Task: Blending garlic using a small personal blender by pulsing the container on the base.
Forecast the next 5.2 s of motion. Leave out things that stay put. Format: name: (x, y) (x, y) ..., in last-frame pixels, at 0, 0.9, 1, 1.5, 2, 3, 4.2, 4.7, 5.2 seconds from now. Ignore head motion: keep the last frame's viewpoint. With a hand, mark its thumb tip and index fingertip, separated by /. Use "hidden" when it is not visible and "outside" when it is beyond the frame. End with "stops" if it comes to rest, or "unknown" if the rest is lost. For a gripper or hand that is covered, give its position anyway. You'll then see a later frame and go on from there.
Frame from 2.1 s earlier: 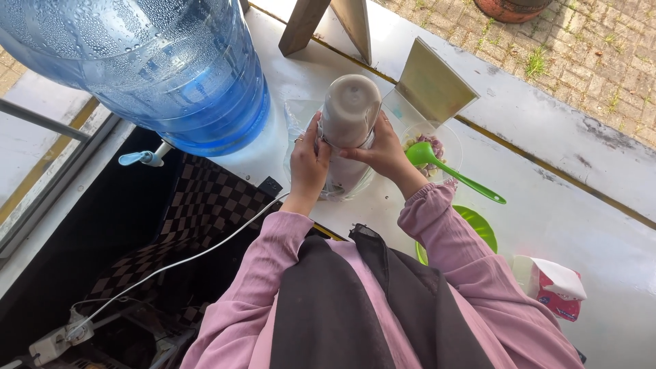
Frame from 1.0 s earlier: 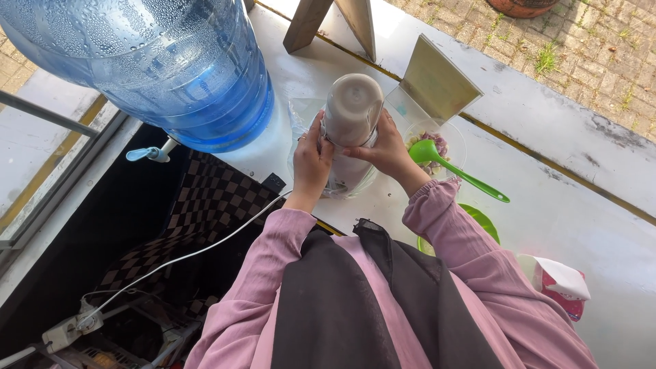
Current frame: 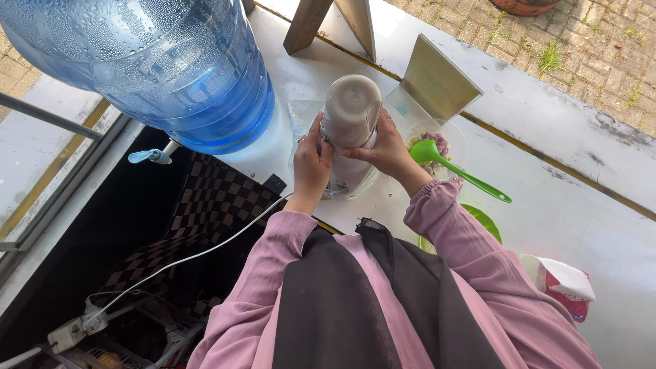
clear blender jar with garlic paste: (352, 111) (351, 111) (351, 110) (352, 111) (353, 110) (352, 123) stops

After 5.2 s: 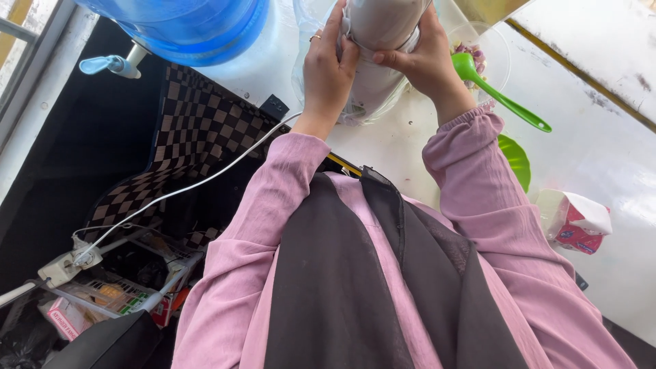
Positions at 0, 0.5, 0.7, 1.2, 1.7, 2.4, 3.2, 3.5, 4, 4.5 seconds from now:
clear blender jar with garlic paste: (382, 22) (390, 7) stops
left hand: (348, 41)/(341, 6) (345, 42)/(341, 2) (350, 37)/outside (349, 47)/outside (360, 56)/outside (356, 53)/outside stops
right hand: (372, 54)/outside (372, 55)/outside (370, 56)/outside (399, 51)/outside (400, 54)/outside (367, 57)/outside stops

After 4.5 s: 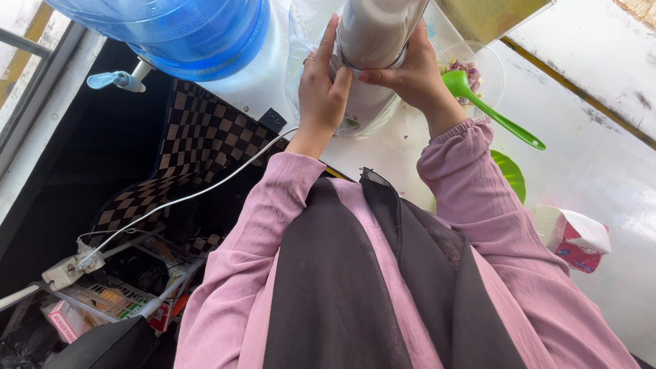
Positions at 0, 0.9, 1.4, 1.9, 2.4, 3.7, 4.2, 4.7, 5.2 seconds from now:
left hand: (343, 70)/(334, 20) (341, 69)/(332, 19) (340, 70)/(334, 20) (340, 70)/(333, 21) (339, 70)/(333, 21) (305, 123)/(314, 88) (313, 141)/(325, 119) (316, 151)/(329, 120) (318, 148)/(330, 120)

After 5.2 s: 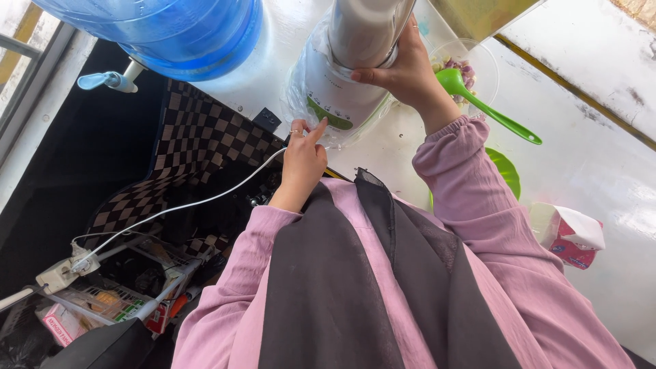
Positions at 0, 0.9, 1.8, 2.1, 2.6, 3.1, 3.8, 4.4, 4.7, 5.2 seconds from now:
left hand: (313, 148)/(325, 120) (305, 135)/(299, 103) (306, 132)/(298, 99) stops
right hand: (350, 73)/(383, 2) (347, 72)/outside (345, 63)/outside (345, 63)/outside (344, 64)/outside (343, 60)/outside (343, 61)/outside (347, 65)/outside (430, 22)/(386, 1) (411, 24)/(380, 15)

